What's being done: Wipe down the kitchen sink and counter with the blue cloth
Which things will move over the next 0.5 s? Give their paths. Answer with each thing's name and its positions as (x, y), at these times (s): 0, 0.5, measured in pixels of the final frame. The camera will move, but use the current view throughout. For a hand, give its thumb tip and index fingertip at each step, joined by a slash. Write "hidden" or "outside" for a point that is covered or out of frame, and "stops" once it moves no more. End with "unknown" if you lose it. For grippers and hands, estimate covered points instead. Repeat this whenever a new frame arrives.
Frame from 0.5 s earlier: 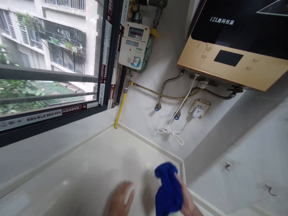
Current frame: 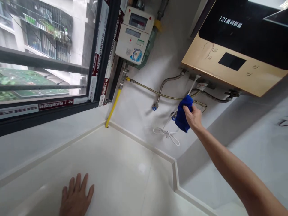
blue cloth: (184, 114) (158, 90)
right hand: (184, 106)/(183, 107) (158, 95)/(157, 86)

